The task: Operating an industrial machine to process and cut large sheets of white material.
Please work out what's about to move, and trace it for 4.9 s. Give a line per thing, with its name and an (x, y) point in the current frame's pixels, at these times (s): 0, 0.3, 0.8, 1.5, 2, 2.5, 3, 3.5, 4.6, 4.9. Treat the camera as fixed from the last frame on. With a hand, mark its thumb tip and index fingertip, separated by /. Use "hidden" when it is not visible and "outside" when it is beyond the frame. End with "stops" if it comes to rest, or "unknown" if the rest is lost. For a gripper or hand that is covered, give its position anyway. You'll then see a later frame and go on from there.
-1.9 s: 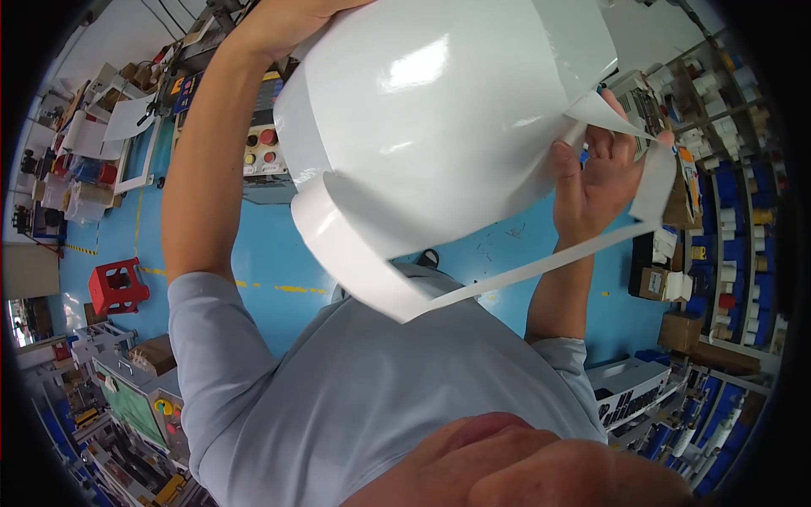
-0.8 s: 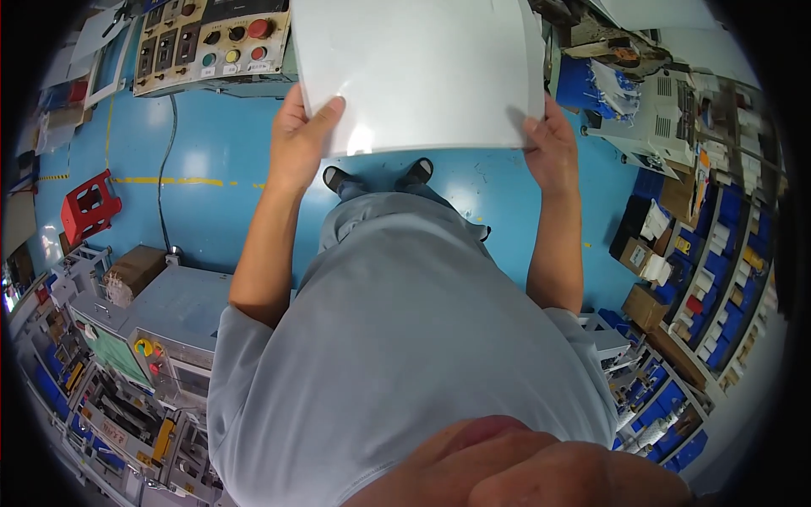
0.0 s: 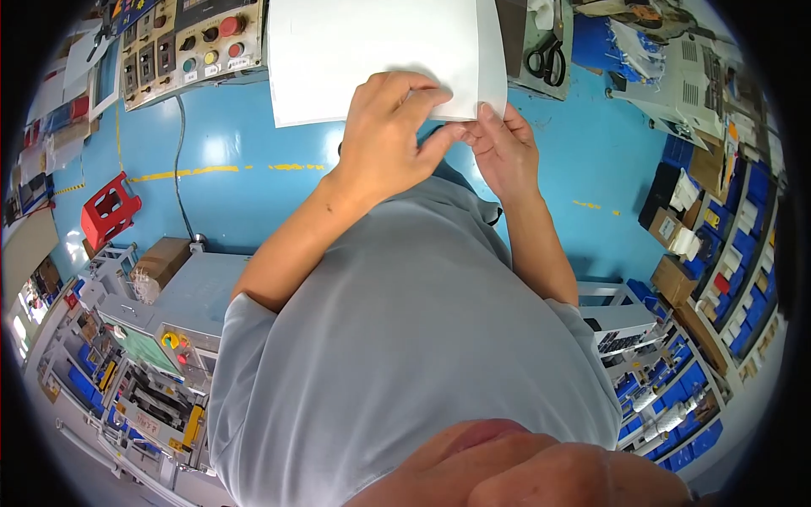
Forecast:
glossy white sheet: (387, 51) (384, 52) (385, 52) (385, 51) (391, 65) (397, 71) (399, 44) (423, 51) (435, 75) (432, 72)
left hand: (446, 122)/(446, 97) (455, 117)/(451, 100) (432, 75)/(432, 90) (446, 74)/(437, 90) (408, 30)/(408, 51) outside/(367, 6) (496, 103)/(481, 85) (316, 90)/(304, 75) (352, 127)/(356, 88) (351, 127)/(358, 85)
right hand: (488, 107)/(466, 97) (485, 111)/(463, 100) (488, 103)/(469, 95) (452, 98)/(438, 82) (460, 98)/(448, 88) (477, 104)/(466, 94) (450, 97)/(435, 81) (456, 114)/(440, 87) (572, 98)/(584, 71) (570, 95)/(582, 65)

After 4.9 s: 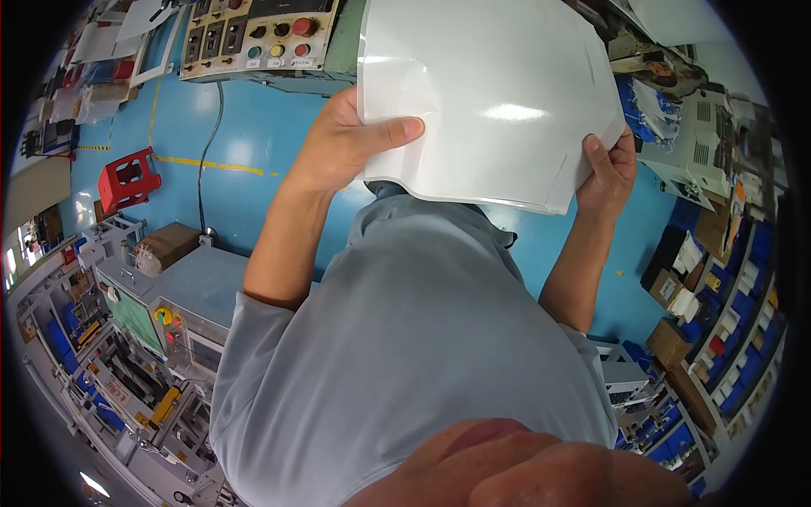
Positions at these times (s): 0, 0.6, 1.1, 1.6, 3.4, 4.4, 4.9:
glossy white sheet: (484, 99) (476, 105) (482, 102) (487, 105) (464, 95) (468, 94) (480, 92)
left hand: (419, 125)/(426, 95) (381, 89)/(399, 63) (383, 62)/(406, 57) (391, 66)/(416, 57) (341, 69)/(357, 44) (348, 69)/(369, 53) (378, 65)/(396, 36)
right hand: (589, 135)/(602, 111) (589, 150)/(601, 108) (590, 158)/(599, 112) (589, 150)/(599, 112) (562, 138)/(551, 97) (570, 138)/(564, 95) (582, 136)/(584, 99)

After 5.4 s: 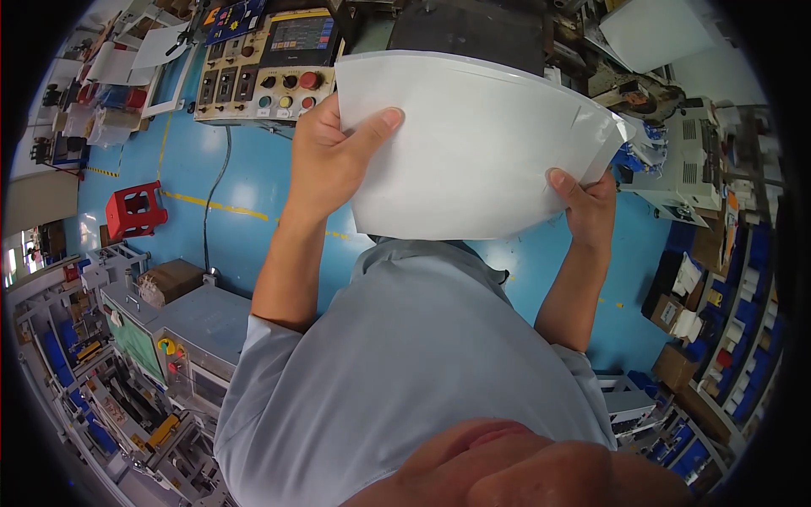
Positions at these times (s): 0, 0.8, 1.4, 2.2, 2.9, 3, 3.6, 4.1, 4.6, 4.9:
glossy white sheet: (466, 146) (467, 142) (484, 78) (489, 121) (492, 138) (492, 140) (471, 134) (465, 133) (482, 125) (458, 98)
left hand: (396, 114)/(396, 99) (371, 93)/(385, 96) (385, 132)/(370, 110) (383, 61)/(365, 20) (361, 71)/(354, 55) (355, 73)/(355, 62) (336, 51)/(339, 38) (329, 70)/(337, 66) (349, 76)/(338, 28) (347, 68)/(320, 24)
right hand: (551, 174)/(555, 148) (551, 171)/(552, 153) (546, 110)/(548, 101) (580, 183)/(582, 163) (584, 191)/(586, 163) (584, 192)/(585, 166) (568, 185)/(572, 162) (572, 172)/(575, 164) (576, 164)/(577, 158) (560, 124)/(560, 120)

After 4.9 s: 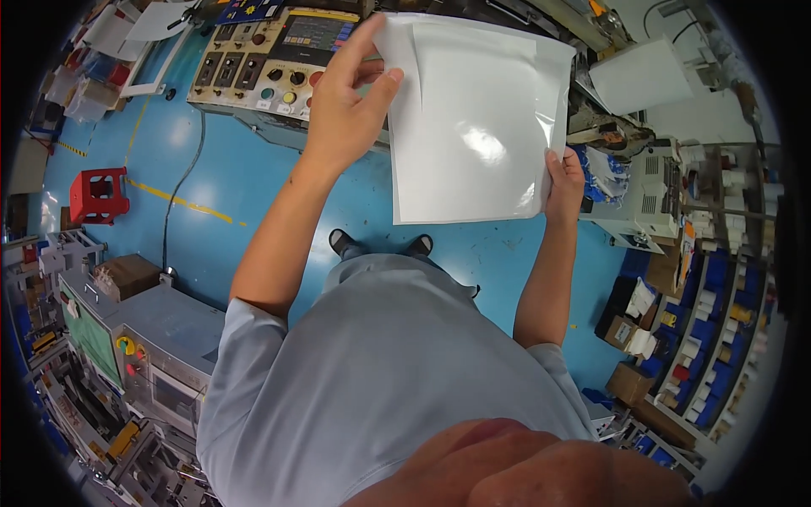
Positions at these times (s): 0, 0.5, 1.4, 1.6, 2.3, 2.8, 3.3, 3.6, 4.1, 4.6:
glossy white sheet: (475, 120) (497, 139) hidden hidden hidden hidden hidden hidden hidden (519, 121)
chrome lever handle: hidden hidden hidden (418, 109) (415, 98) (417, 91) (417, 91) (420, 89) (427, 96) hidden
left hand: (397, 73)/(383, 26) (393, 111)/(382, 79) (393, 175)/(390, 172) (413, 151)/(408, 148) (450, 105)/(451, 100) (439, 101)/(443, 106) (438, 101)/(440, 99) (441, 101)/(443, 102) (432, 99)/(430, 88) (418, 207)/(416, 201)
right hand: (549, 154)/(549, 150) (551, 176)/(549, 171) (415, 175)/(415, 172) (423, 127)/(427, 121) (404, 89)/(411, 91) (476, 126)/(467, 130) (480, 126)/(463, 127) (475, 130)/(462, 131) (415, 94)/(417, 86) (448, 218)/(453, 213)

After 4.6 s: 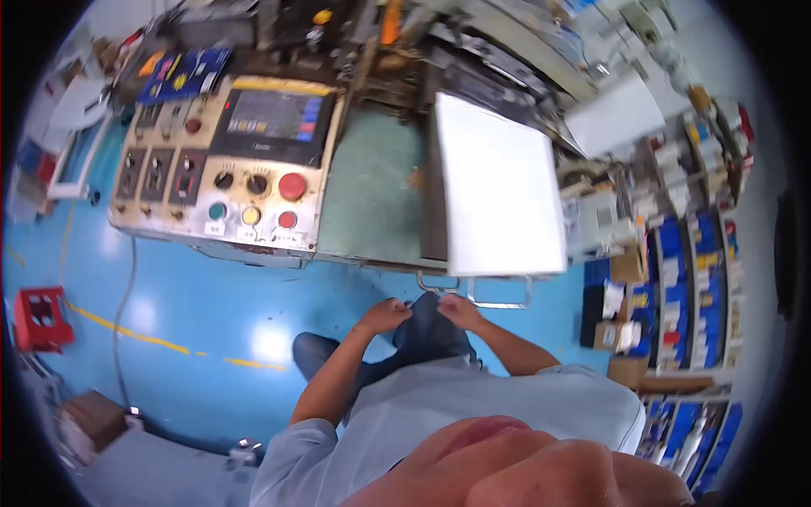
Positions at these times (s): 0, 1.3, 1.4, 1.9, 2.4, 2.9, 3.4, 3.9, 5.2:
glossy white sheet: (501, 190) (177, 136) (186, 141) (188, 128) stops
black utility knife: hidden hidden hidden hidden hidden hidden (584, 267) (492, 157) hidden
left hand: (415, 312)/(405, 302) (130, 216)/(138, 221) (126, 203)/(138, 209) (143, 217)/(152, 238) (284, 281)/(279, 283) (257, 229)/(256, 234) (110, 70)/(121, 76) (100, 35)/(110, 38) unknown
right hand: (440, 309)/(442, 302) (539, 303)/(537, 297) (538, 315)/(537, 309) (532, 259)/(534, 252) (481, 228)/(484, 215) (531, 243)/(530, 235) (582, 263)/(581, 253) (470, 150)/(477, 141) unknown

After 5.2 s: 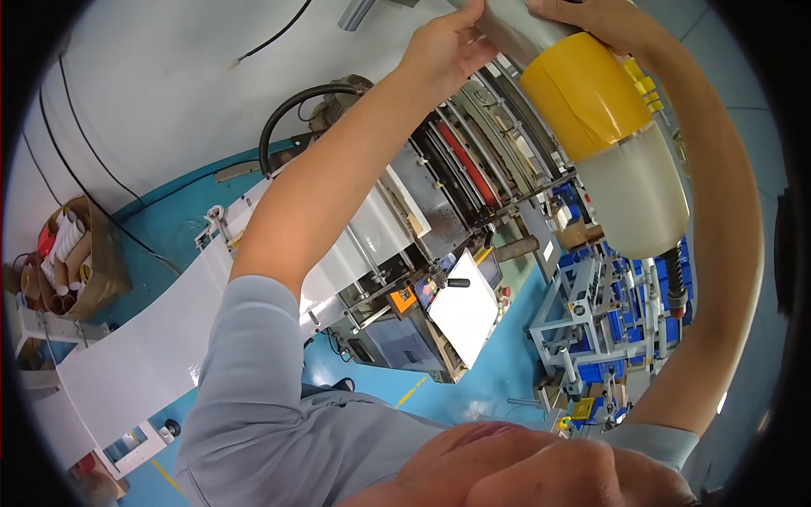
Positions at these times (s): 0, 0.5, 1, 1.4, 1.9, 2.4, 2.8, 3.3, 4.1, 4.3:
black utility knife: hidden hidden hidden hidden hidden (443, 7) (437, 1) (494, 148) (523, 332) (531, 369)
roll of clear tape: (522, 28) (517, 29) (518, 34) (514, 35) (494, 23) hidden hidden hidden hidden hidden
strip of clear tape: hidden hidden hidden (458, 37) (451, 47) (439, 51) (435, 34) (431, 36) (499, 309) (522, 364)
left hand: outside/(489, 12) (457, 2)/(467, 9) (447, 5)/(460, 12) (422, 26)/(426, 34) (400, 27)/(401, 32) (405, 8)/(411, 21) (400, 19)/(395, 30) (395, 18)/(392, 31) (482, 308)/(472, 297) (524, 366)/(519, 356)
right hand: (530, 4)/(563, 21) (521, 7)/(559, 16) (518, 5)/(557, 11) (518, 12)/(563, 6) outside (488, 42)/(489, 37) (488, 36)/(478, 17) (470, 34)/(469, 33) (492, 341)/(507, 314) (511, 376)/(519, 357)

